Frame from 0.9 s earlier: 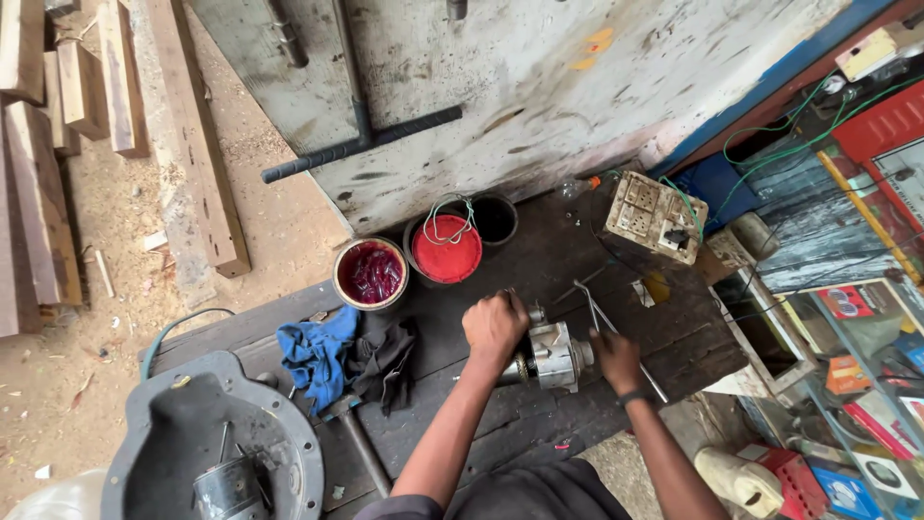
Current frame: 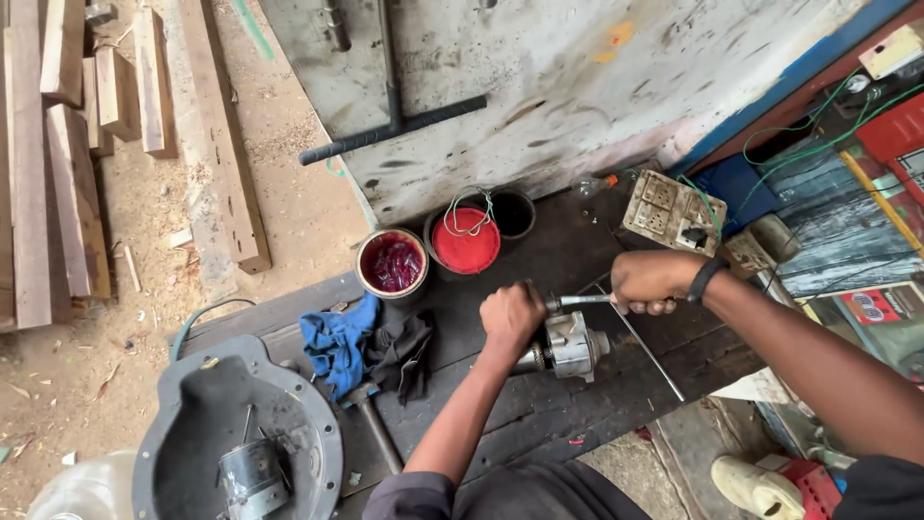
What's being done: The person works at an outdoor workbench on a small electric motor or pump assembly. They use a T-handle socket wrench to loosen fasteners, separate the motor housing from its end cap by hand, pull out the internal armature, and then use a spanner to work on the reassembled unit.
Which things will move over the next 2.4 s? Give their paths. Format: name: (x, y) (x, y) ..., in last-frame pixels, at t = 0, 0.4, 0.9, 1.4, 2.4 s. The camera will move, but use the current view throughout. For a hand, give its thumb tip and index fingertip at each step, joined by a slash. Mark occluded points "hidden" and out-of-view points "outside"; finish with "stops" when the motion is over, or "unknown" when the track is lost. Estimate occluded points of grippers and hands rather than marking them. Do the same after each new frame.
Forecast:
L-shaped metal socket wrench: (595, 299) (587, 295) (580, 304) (578, 322) (570, 304)
right hand: (619, 303)/(632, 313) (617, 296)/(626, 305) (602, 303)/(614, 311) (600, 369)/(604, 370) (573, 298)/(577, 292)

